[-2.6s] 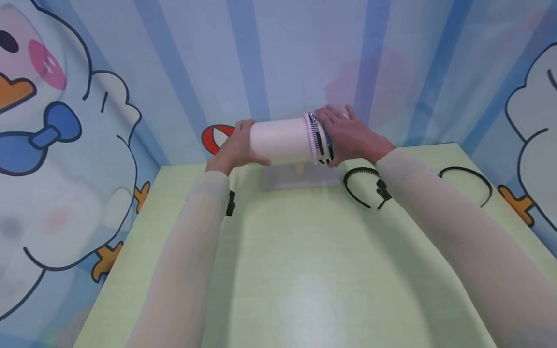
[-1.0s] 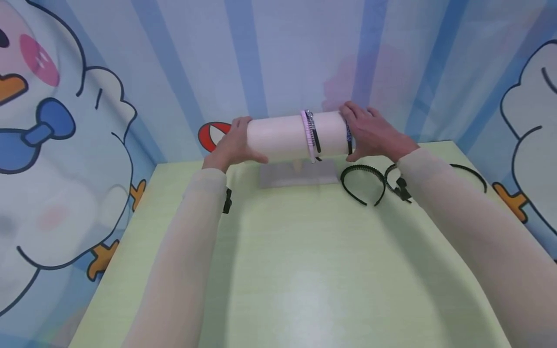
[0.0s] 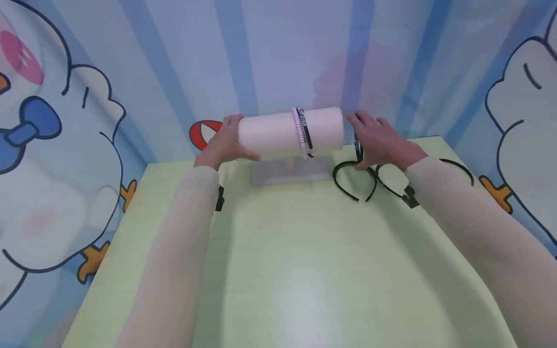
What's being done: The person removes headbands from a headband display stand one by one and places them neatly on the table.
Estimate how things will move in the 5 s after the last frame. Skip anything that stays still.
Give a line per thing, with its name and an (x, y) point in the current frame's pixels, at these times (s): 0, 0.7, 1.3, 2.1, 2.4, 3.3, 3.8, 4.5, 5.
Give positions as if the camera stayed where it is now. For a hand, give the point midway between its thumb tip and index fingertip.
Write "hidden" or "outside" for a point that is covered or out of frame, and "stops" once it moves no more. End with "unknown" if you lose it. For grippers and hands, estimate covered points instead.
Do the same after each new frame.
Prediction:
blue glittery headband: (358, 145) (390, 165) (421, 183) (444, 203) (459, 213) (473, 221) (476, 221) (482, 210) (482, 210)
right hand: (345, 146) (373, 161) (400, 178) (423, 195) (433, 202) (439, 214) (436, 211) (396, 177) (365, 154)

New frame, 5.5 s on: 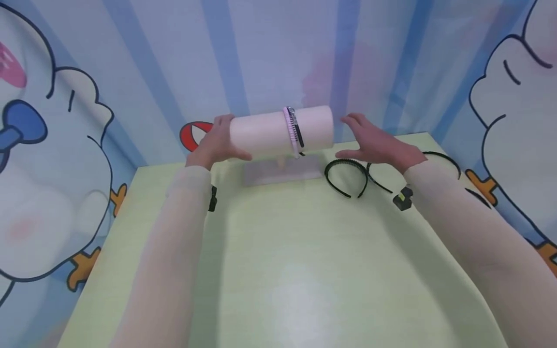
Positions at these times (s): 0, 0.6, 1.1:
right hand: (334, 140) (311, 129) (298, 129)

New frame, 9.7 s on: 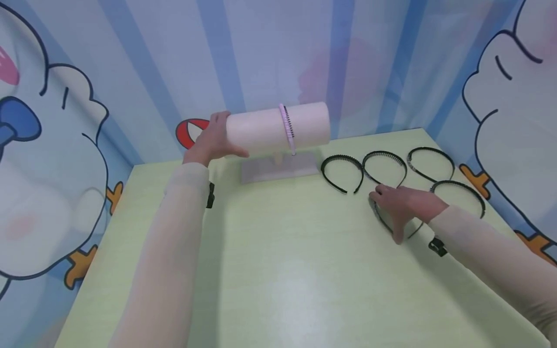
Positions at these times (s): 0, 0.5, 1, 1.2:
right hand: (373, 215) (358, 195) (335, 150) (328, 141)

